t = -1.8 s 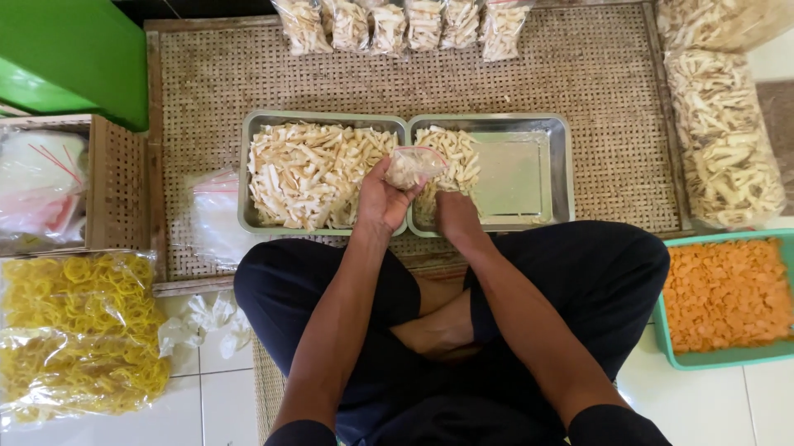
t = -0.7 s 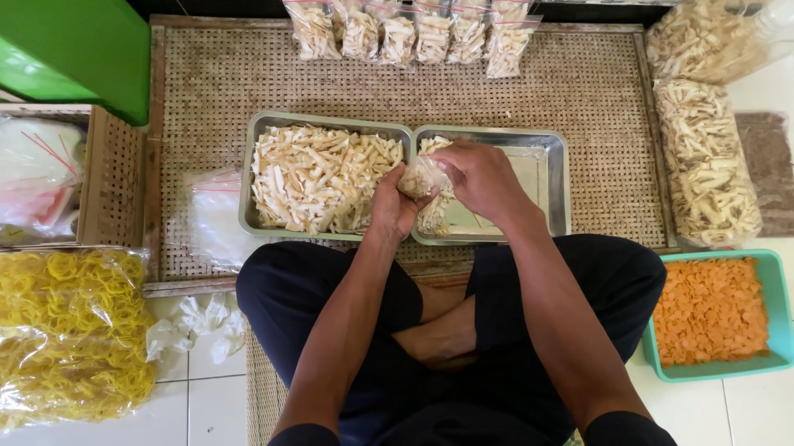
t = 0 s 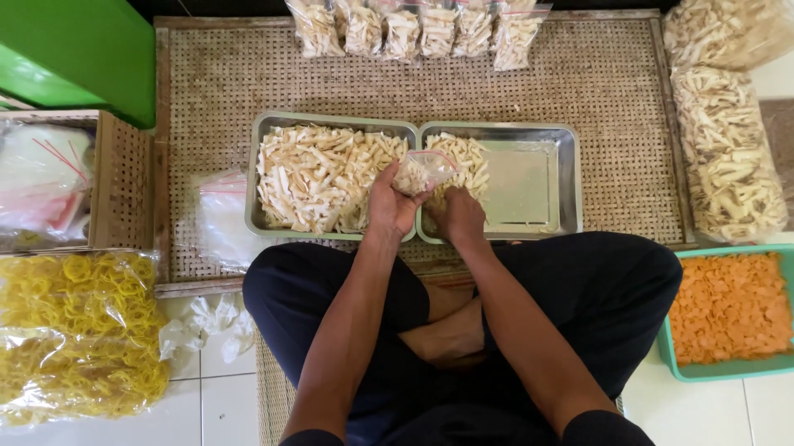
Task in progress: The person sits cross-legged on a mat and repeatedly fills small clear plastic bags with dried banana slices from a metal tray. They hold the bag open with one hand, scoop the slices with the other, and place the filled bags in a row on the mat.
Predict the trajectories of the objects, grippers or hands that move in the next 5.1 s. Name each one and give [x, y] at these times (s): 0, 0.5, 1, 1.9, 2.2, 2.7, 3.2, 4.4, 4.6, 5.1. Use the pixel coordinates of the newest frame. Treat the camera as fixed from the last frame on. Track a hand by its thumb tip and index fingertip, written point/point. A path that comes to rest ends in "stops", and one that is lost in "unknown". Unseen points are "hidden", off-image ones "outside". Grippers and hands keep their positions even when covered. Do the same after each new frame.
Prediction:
small clear zip bag of banana slices: [422, 172] [420, 173] [427, 175] [427, 177] [421, 168] [425, 170] [427, 170] [440, 152] [445, 139] [445, 139]
left hand: [392, 161]/[405, 162] [390, 160]/[404, 161] [398, 161]/[406, 166] [405, 160]/[409, 166] [399, 161]/[407, 166] [402, 160]/[401, 171] [404, 160]/[402, 170] [420, 143]/[431, 148] [423, 132]/[435, 136] [421, 133]/[420, 137]
right hand: [429, 208]/[445, 205] [455, 198]/[454, 194] [478, 160]/[486, 150] [445, 152]/[440, 147] [480, 196]/[495, 190] [440, 222]/[451, 212] [453, 206]/[453, 203] [458, 136]/[461, 127] [466, 124]/[469, 118] [463, 137]/[458, 120]

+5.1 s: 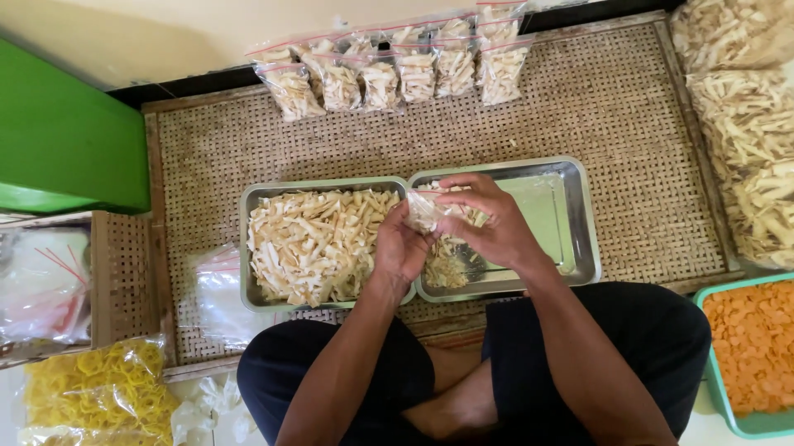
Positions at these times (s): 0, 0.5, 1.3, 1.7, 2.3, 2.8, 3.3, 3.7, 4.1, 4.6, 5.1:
small clear zip bag of banana slices: [428, 211] [429, 216] [438, 220] [416, 220] [419, 217] [427, 215] [417, 225] [416, 224] [420, 221] [421, 222] [413, 226]
left hand: [407, 199]/[406, 203] [407, 201]/[409, 203] [407, 207]/[422, 208] [386, 213]/[404, 209] [386, 213]/[398, 210] [392, 210]/[398, 214] stops
right hand: [441, 219]/[434, 200] [448, 206]/[438, 205] [466, 196]/[459, 197] [441, 283]/[462, 271] [454, 265]/[456, 266] [454, 239]/[451, 228] [443, 229]/[447, 233] [426, 224]/[424, 221] [446, 216]/[452, 229] [462, 214]/[460, 234] [425, 221]/[425, 231]

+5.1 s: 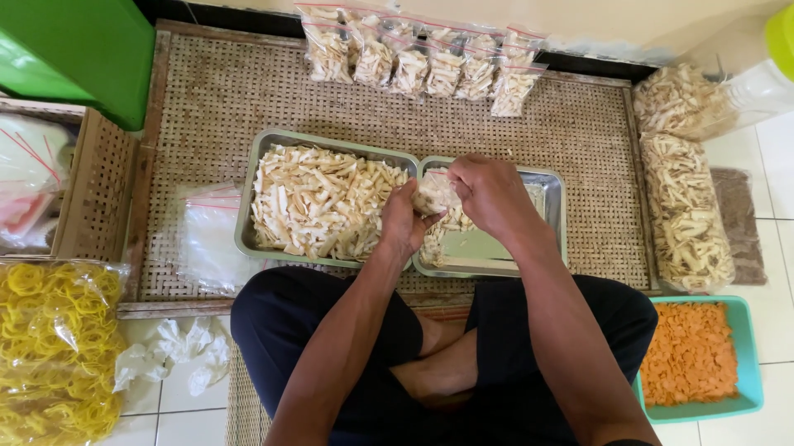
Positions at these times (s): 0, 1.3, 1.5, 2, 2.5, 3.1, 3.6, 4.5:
small clear zip bag of banana slices: [435, 193] [436, 193] [434, 197] [422, 196] stops
left hand: [413, 179]/[413, 187] [417, 172]/[423, 181] [419, 179]/[419, 183] [404, 182]/[382, 188] [396, 182]/[423, 184] [396, 181]/[414, 186] [390, 185]/[407, 188] [401, 183]/[413, 190]
right hand: [460, 184]/[460, 191] [452, 208]/[440, 190] [449, 199]/[439, 189] [433, 210]/[437, 193] [438, 207]/[434, 174] [450, 245]/[456, 237] [436, 245]/[441, 249] [456, 245]/[461, 232]

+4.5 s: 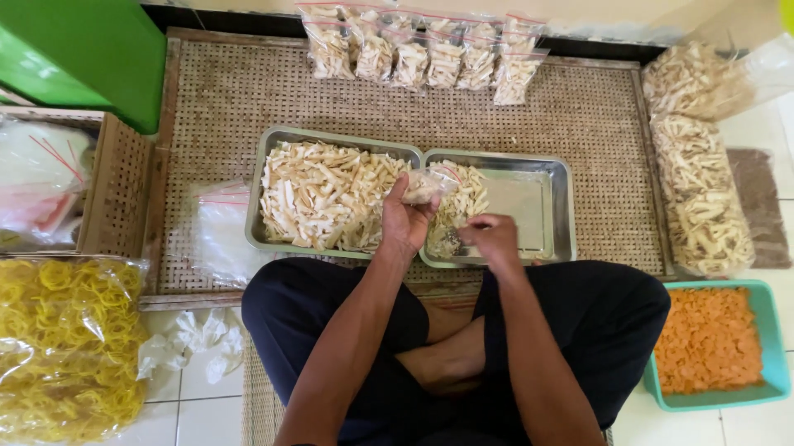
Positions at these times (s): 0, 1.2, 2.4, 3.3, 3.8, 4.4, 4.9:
left hand: [404, 174]/[416, 181] [420, 175]/[424, 183] [408, 174]/[436, 191] [390, 181]/[422, 195] [395, 180]/[424, 194] [414, 181]/[424, 186] [418, 181]/[421, 186]
right hand: [460, 234]/[465, 222] [446, 177]/[437, 175] [465, 186]/[465, 188] [441, 242]/[453, 231] [451, 237]/[452, 241] [465, 183]/[470, 176] [456, 196]/[452, 188]

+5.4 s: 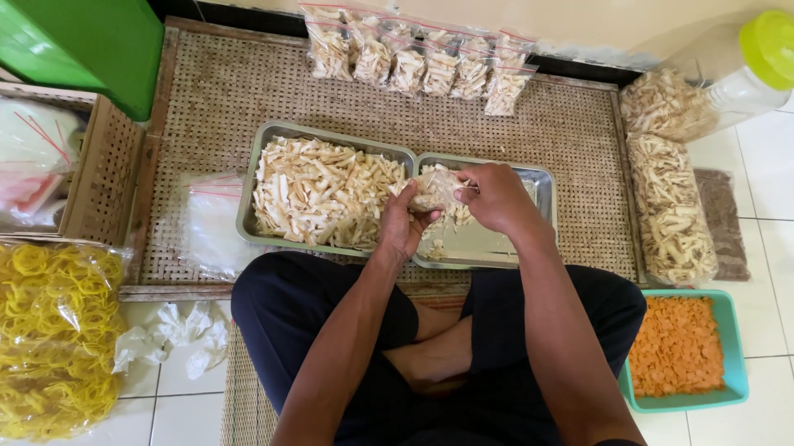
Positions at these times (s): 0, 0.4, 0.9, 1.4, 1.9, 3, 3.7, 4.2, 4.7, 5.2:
left hand: [415, 181]/[417, 186] [401, 173]/[417, 183] [403, 177]/[429, 181] [403, 176]/[424, 185] [401, 174]/[423, 186] [398, 171]/[407, 181] [395, 174]/[400, 182] stops
right hand: [459, 192]/[454, 179] [465, 177]/[461, 179] [416, 218]/[414, 215] [469, 167]/[463, 169] [440, 196]/[443, 209] [455, 182]/[469, 177] [469, 194]/[476, 192] [429, 232]/[433, 232] [431, 252]/[437, 238] [449, 237]/[446, 232]

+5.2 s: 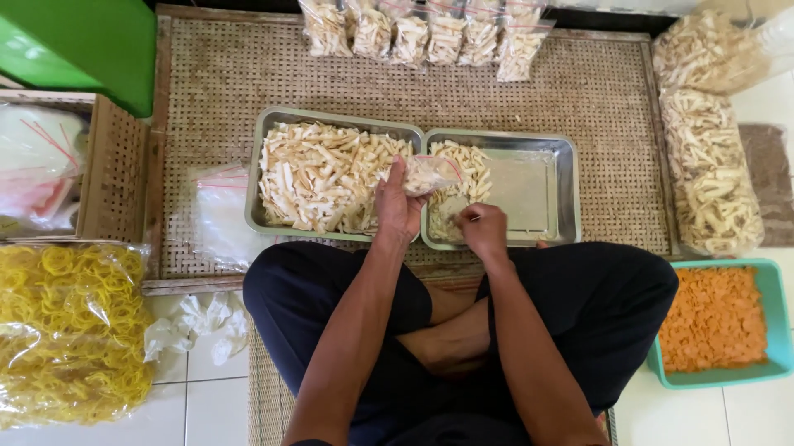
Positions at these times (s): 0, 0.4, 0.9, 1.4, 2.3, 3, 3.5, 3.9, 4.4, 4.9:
small clear zip bag of banana slices: [429, 175] [433, 176] [430, 177] [432, 172] [438, 164] [429, 159] [429, 160] [434, 160] [437, 166] [435, 157]
left hand: [399, 158]/[405, 165] [404, 157]/[410, 167] [410, 158]/[415, 167] [408, 154]/[419, 165] [418, 171]/[418, 159] [405, 165]/[403, 158] [402, 166]/[399, 159] [406, 166]/[402, 159] [415, 168]/[412, 160] [403, 159]/[410, 164]
right hand: [461, 219]/[458, 213] [474, 168]/[474, 162] [443, 166]/[445, 172] [447, 158]/[433, 155] [462, 164]/[459, 166] [429, 205]/[443, 198] [459, 206]/[457, 206] [491, 201]/[490, 192] [472, 167]/[462, 162] [445, 220]/[451, 200]

